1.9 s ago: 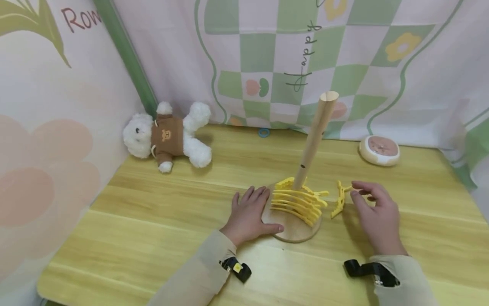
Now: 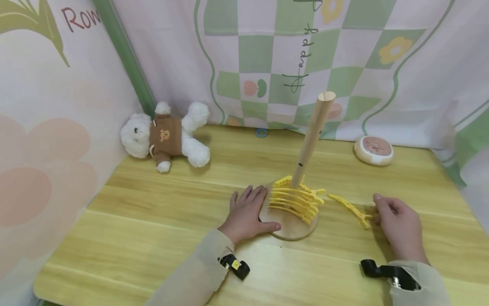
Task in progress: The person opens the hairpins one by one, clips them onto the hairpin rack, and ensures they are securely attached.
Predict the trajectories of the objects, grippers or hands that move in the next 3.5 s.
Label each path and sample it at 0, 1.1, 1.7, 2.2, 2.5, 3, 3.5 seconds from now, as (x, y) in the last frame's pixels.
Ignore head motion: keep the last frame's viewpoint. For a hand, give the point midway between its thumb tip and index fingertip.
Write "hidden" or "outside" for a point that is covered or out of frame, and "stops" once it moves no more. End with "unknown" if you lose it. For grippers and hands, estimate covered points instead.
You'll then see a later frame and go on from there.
yellow plastic hair clip: (351, 209) (358, 191) (345, 185) (318, 183) (307, 181) (300, 182) (302, 183)
right hand: (384, 200) (387, 201) (376, 202) (348, 199) (335, 193) (329, 191) (332, 189)

